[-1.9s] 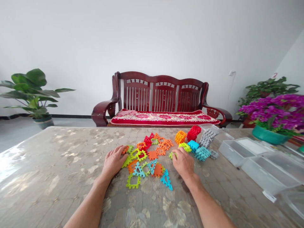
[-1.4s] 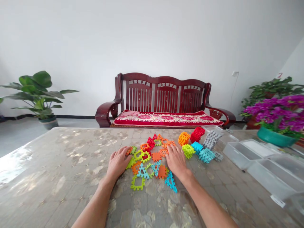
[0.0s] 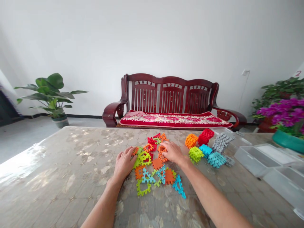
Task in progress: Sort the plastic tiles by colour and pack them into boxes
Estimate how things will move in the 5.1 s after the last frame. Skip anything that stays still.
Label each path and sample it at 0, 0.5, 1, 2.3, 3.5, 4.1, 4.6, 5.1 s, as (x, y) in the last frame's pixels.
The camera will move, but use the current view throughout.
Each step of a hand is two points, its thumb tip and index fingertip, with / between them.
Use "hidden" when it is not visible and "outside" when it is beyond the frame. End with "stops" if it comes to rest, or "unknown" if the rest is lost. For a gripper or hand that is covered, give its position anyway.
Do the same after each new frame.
solid orange square tile: (157, 163) (157, 163) (157, 163) (157, 163) (156, 159) (158, 157) (157, 161) (157, 161)
orange square frame tile: (162, 150) (163, 148) (176, 146) stops
right hand: (165, 152)/(160, 145) (165, 150)/(162, 144) (178, 148)/(179, 145) (166, 160)/(161, 156) (162, 162)/(159, 154) (164, 155)/(158, 151) (173, 160)/(164, 153) (167, 158)/(167, 152)

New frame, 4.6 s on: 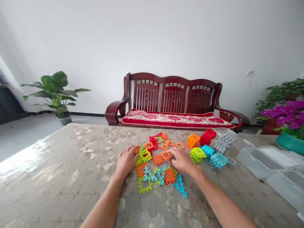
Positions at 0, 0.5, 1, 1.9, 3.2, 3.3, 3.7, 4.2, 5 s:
solid green square tile: hidden hidden hidden hidden hidden hidden hidden (172, 175) (164, 161)
solid orange square tile: (158, 160) (158, 160) (158, 160) (163, 154) (180, 145) stops
solid orange square tile: (170, 176) (170, 176) (170, 176) (170, 176) (170, 176) (170, 176) (169, 176) (171, 155) (171, 156)
bright blue triangle tile: (180, 185) (180, 185) (180, 185) (180, 185) (180, 185) (180, 185) (180, 185) (180, 185) (169, 170)
pale blue triangle tile: (161, 174) (161, 174) (161, 174) (161, 174) (161, 174) (161, 174) (161, 174) (161, 174) (159, 164)
pale blue triangle tile: (149, 175) (149, 175) (149, 175) (149, 175) (149, 175) (149, 175) (149, 175) (149, 175) (151, 168)
orange lattice tile: (166, 156) (166, 153) (178, 145) (179, 146) hidden hidden hidden hidden hidden
orange lattice square tile: (136, 150) (136, 150) (136, 150) (137, 150) (147, 147) stops
left hand: (136, 154)/(138, 147) (136, 154)/(138, 147) (136, 154)/(138, 147) (137, 153)/(138, 147) (146, 150)/(146, 144) (146, 150)/(146, 144) (146, 150)/(146, 145) (149, 152)/(148, 143) (153, 180)/(149, 152)
right hand: (174, 159)/(165, 152) (168, 157)/(168, 152) (181, 146)/(183, 139) (164, 158)/(162, 153) (180, 147)/(180, 143) (178, 150)/(177, 146) (170, 190)/(162, 165) (174, 162)/(165, 150) (173, 171)/(165, 161)

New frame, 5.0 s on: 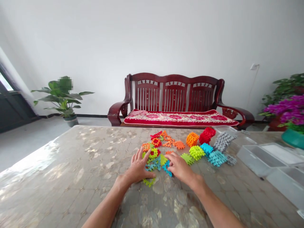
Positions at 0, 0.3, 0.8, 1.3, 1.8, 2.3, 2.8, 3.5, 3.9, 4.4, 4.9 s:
solid green square tile: (163, 160) (162, 155) (162, 155) (162, 155) (162, 155) (163, 154) (167, 152) (167, 152) (188, 145) (197, 150) (197, 149)
solid orange square tile: (170, 155) (170, 154) (171, 153) (175, 146) (178, 143) stops
pale blue triangle tile: (157, 163) (159, 156) stops
pale blue triangle tile: (151, 167) (152, 159) (149, 160) stops
green square frame tile: (150, 180) (155, 169) stops
left hand: (153, 177)/(149, 151) (155, 163)/(149, 149) (135, 152)/(132, 146) (136, 151)/(135, 146) (137, 152)/(136, 146) (137, 151)/(137, 147) (137, 151)/(138, 147) (137, 151)/(138, 147) (138, 151)/(138, 147) (137, 151)/(137, 147) (167, 152)/(171, 146)
right hand: (172, 169)/(164, 159) (173, 158)/(169, 151) (172, 155)/(171, 148) (175, 148)/(176, 141) (177, 145)/(176, 142) (163, 159)/(159, 147) (175, 153)/(165, 149) (171, 157)/(167, 148) (191, 149)/(191, 140) (201, 151)/(202, 143) (205, 160)/(205, 157)

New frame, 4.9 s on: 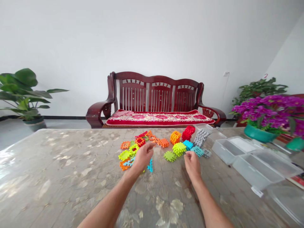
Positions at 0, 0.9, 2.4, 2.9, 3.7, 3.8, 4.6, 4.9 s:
pale blue triangle tile: (144, 157) (144, 157) (144, 157) (144, 157) (145, 156) (145, 157) (158, 155) (161, 156)
left hand: (151, 152)/(156, 146) (177, 151)/(175, 145) (141, 144)/(142, 135) (115, 155)/(116, 147) (116, 154)/(120, 148) stops
right hand: (186, 156)/(186, 153) (185, 154)/(183, 151) (186, 160)/(183, 153) (180, 158)/(178, 153) (142, 160)/(147, 147) (145, 159)/(147, 148) (159, 154)/(157, 152) (162, 158)/(160, 154)

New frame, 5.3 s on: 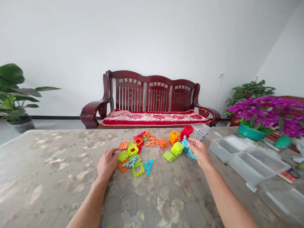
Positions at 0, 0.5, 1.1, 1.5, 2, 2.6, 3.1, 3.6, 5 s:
pale blue triangle tile: (186, 144) (198, 149) (195, 151) (195, 151) (194, 150) hidden hidden hidden hidden
pale blue triangle tile: (131, 162) (131, 162) (131, 162) (131, 162) (131, 162) (129, 164) (147, 156) (194, 148) (194, 150)
right hand: (187, 144)/(186, 140) (200, 149)/(201, 144) (199, 148)/(199, 145) (199, 149)/(199, 147) unknown

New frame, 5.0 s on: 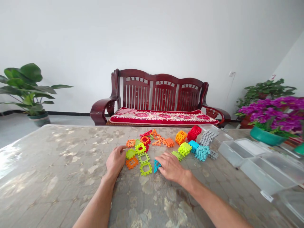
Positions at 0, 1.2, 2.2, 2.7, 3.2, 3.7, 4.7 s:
green square frame tile: (146, 168) (146, 168) (153, 158) (153, 159) (162, 149) (186, 147) (185, 147)
green square frame tile: (144, 158) (144, 158) (152, 157) stops
right hand: (161, 168)/(156, 163) (170, 158)/(166, 152) (159, 155)/(159, 161) (151, 164)/(154, 151) (164, 155)/(167, 143) (187, 149)/(190, 140) (155, 163)/(155, 151)

